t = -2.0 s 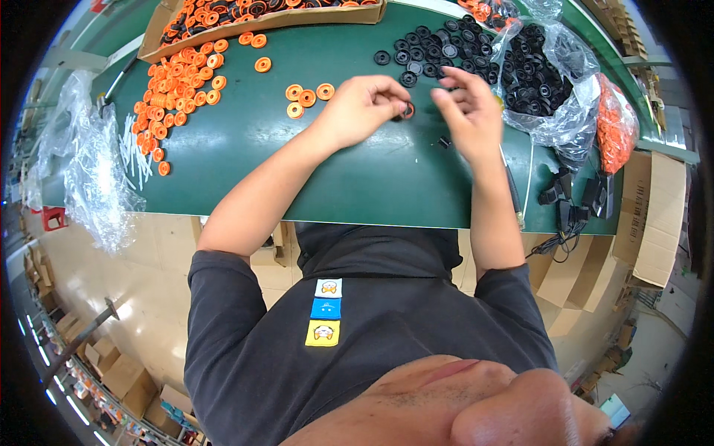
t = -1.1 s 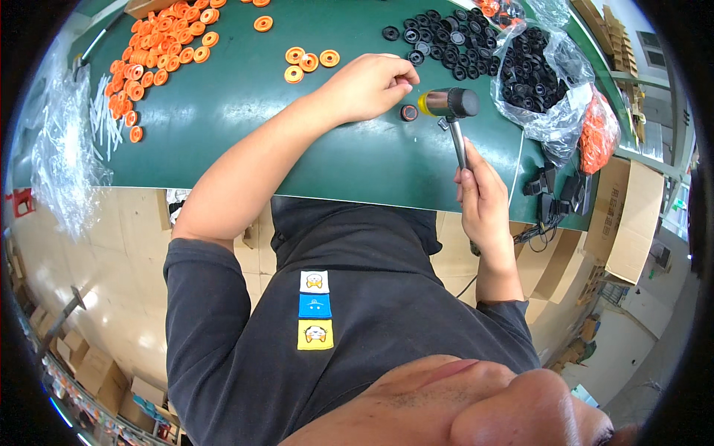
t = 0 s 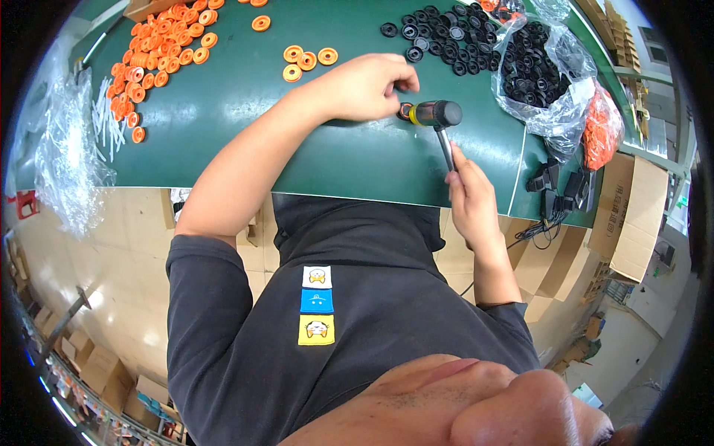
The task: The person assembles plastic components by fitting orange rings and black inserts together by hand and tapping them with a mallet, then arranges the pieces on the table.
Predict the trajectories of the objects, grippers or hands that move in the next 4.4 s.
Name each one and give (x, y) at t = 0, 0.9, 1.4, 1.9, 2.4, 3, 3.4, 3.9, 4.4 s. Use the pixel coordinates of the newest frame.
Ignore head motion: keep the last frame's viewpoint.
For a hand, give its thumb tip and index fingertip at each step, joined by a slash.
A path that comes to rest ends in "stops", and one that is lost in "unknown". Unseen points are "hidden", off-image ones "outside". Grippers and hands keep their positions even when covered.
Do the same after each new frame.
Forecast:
mallet with yellow and black head: (445, 146) (494, 128) stops
orange plastic ring: (327, 56) (327, 56) (364, 51) (405, 58) (410, 67) (412, 71) (412, 73) (416, 75) (413, 68)
black round insert: (414, 54) (414, 54) (413, 71) (425, 65) (422, 68) (415, 72) (413, 74) (415, 76) (412, 68)
left hand: (394, 99)/(410, 88) outside (354, 61)/(357, 47) (395, 64)/(405, 53) (397, 76)/(410, 60) (395, 76)/(408, 63) (394, 82)/(408, 64) (396, 79)/(411, 53) (403, 69)/(405, 59)
right hand: (453, 175)/(450, 146) (442, 119)/(440, 105) (402, 83)/(408, 66) (418, 77)/(418, 58) (413, 82)/(419, 58) (409, 88)/(416, 65) (409, 89)/(414, 68) (408, 87)/(412, 68) (405, 82)/(412, 61)

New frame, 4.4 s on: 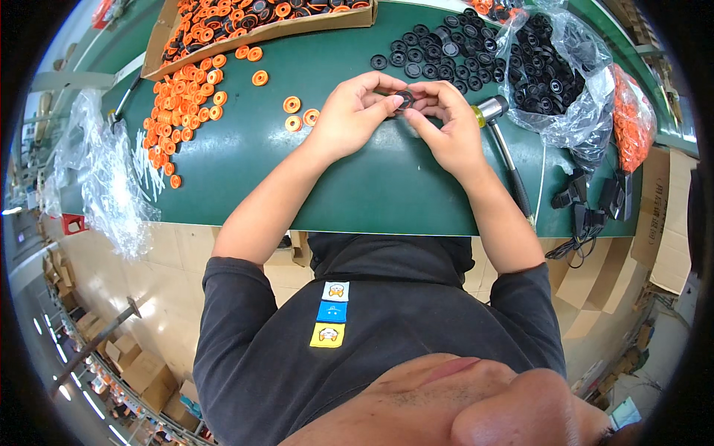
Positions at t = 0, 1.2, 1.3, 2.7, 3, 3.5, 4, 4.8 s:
mallet with yellow and black head: (503, 147) (503, 147) (503, 147) (503, 147) (503, 147) (503, 147) (503, 147) (487, 176)
orange plastic ring: (404, 100) (407, 100) (406, 101) (407, 107) (409, 107) (408, 98) (410, 104) (416, 135)
black round insert: (405, 99) (414, 99) (414, 100) (409, 107) (411, 108) (408, 103) (411, 103) (416, 134)
left hand: (400, 100)/(404, 87) (400, 105)/(409, 87) (399, 106)/(409, 88) (395, 108)/(407, 88) (400, 105)/(406, 86) (404, 103)/(399, 87) (410, 100)/(405, 90) (406, 103)/(412, 100)
right hand: (405, 112)/(409, 89) (410, 113)/(414, 88) (410, 113)/(414, 88) (410, 120)/(412, 95) (407, 120)/(406, 95) (409, 110)/(405, 92) (416, 109)/(417, 90) (474, 200)/(472, 171)

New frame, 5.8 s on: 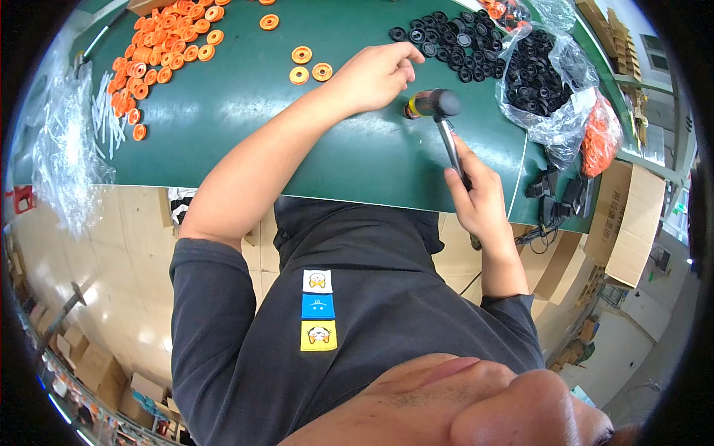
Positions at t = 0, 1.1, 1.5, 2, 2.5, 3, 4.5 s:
mallet with yellow and black head: (448, 143) (495, 139) stops
orange plastic ring: (409, 113) (405, 101) (393, 6) hidden hidden hidden hidden
orange plastic ring: (301, 55) (301, 55) (303, 56) (304, 57) (431, 59) (422, 71) (434, 81)
black round insert: (409, 111) (406, 99) (393, 6) hidden hidden hidden hidden
black round insert: (464, 76) (464, 76) (454, 77) (442, 79) (429, 81) stops
left hand: (407, 70)/(417, 63) (402, 109)/(410, 96) (396, 16)/outside (297, 62)/(307, 44) (420, 66)/(422, 52) (411, 77)/(415, 64) (413, 84)/(420, 70)
right hand: (449, 173)/(451, 136) (503, 154)/(510, 136) (426, 93)/(430, 65) (422, 98)/(422, 76) (423, 92)/(430, 75) (427, 93)/(434, 70) (426, 95)/(435, 72)

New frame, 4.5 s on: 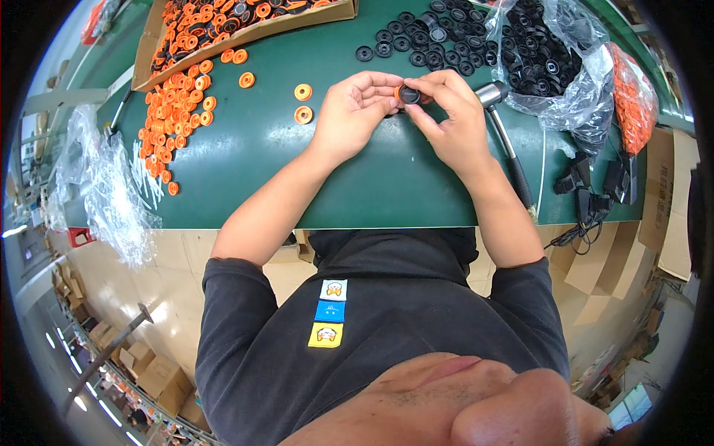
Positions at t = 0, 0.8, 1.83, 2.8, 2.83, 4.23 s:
mallet with yellow and black head: (503, 135) (503, 135) (503, 135) (503, 135) (503, 135) (456, 143)
orange plastic ring: (405, 94) (405, 96) (404, 98) (408, 95) (408, 94) (410, 116)
black round insert: (409, 95) (408, 96) (405, 98) (408, 98) (408, 98) (410, 115)
right hand: (408, 108)/(408, 83) (409, 110)/(409, 87) (406, 112)/(406, 89) (409, 103)/(408, 90) (409, 103)/(409, 91) (457, 171)/(456, 128)

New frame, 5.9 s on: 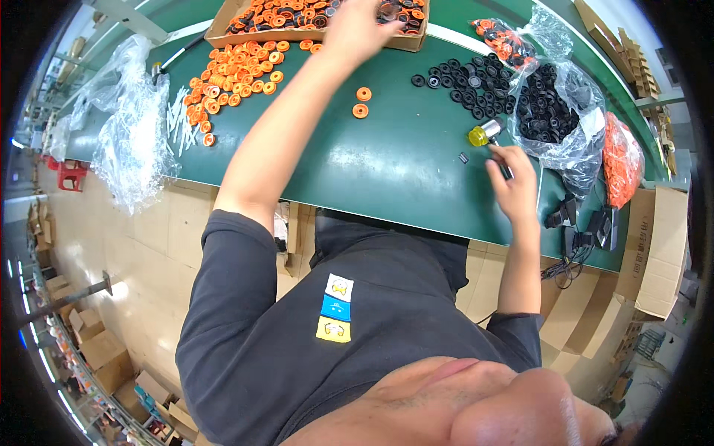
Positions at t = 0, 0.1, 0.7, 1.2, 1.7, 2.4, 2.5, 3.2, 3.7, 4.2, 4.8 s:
orange plastic ring: (364, 95) (364, 95) (397, 98) (427, 101) (437, 108) (441, 110) (441, 110) (440, 114) (442, 113) (443, 106) (447, 109)
black round insert: (418, 80) (418, 80) (423, 87) hidden hidden (431, 91) stops
left hand: (404, 30)/(400, 13) (379, 44)/(368, 27) (410, 99)/(410, 83) (427, 111)/(432, 96) (439, 119)/(441, 103) (434, 118)/(447, 101) (434, 117)/(448, 102) (429, 119)/(444, 103) (433, 110)/(443, 102) (439, 113)/(442, 96) (440, 109)/(442, 99)
right hand: (491, 164)/(494, 149) (464, 160)/(465, 142) (432, 112)/(425, 91) (447, 106)/(444, 92) (445, 121)/(448, 99) (441, 123)/(450, 102) (441, 124)/(450, 103) (440, 125)/(449, 106) (438, 124)/(450, 105) (446, 115)/(447, 103) (447, 116)/(447, 106)

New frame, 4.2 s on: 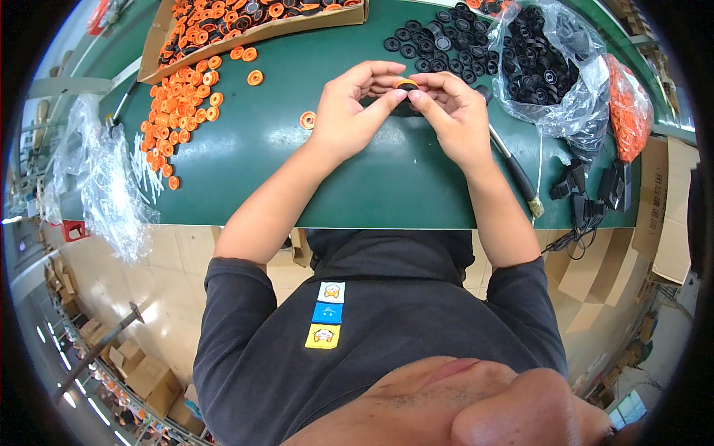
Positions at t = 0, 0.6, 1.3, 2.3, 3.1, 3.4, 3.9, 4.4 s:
mallet with yellow and black head: (500, 144) (500, 144) (491, 155) (447, 147) (480, 150) (500, 135) stops
orange plastic ring: (406, 84) (413, 85) (413, 123) (413, 123) (407, 120) (401, 109) outside hidden
black round insert: (406, 88) (412, 88) (411, 123) (411, 123) (406, 119) (402, 108) outside hidden
black round insert: (388, 66) (388, 66) (388, 66) (388, 66) (388, 66) (388, 66) (392, 67) (409, 94)
left hand: (401, 94)/(402, 72) (402, 90)/(403, 74) (408, 108)/(412, 100) (389, 86)/(401, 68) (405, 134)/(411, 113) (401, 120)/(405, 104) outside (330, 128)/(329, 106)
right hand: (409, 95)/(409, 80) (412, 96)/(410, 82) (488, 182)/(487, 166) (457, 176)/(453, 142) (480, 171)/(474, 147) (513, 146)/(513, 123) (395, 96)/(383, 69) (408, 103)/(408, 91)

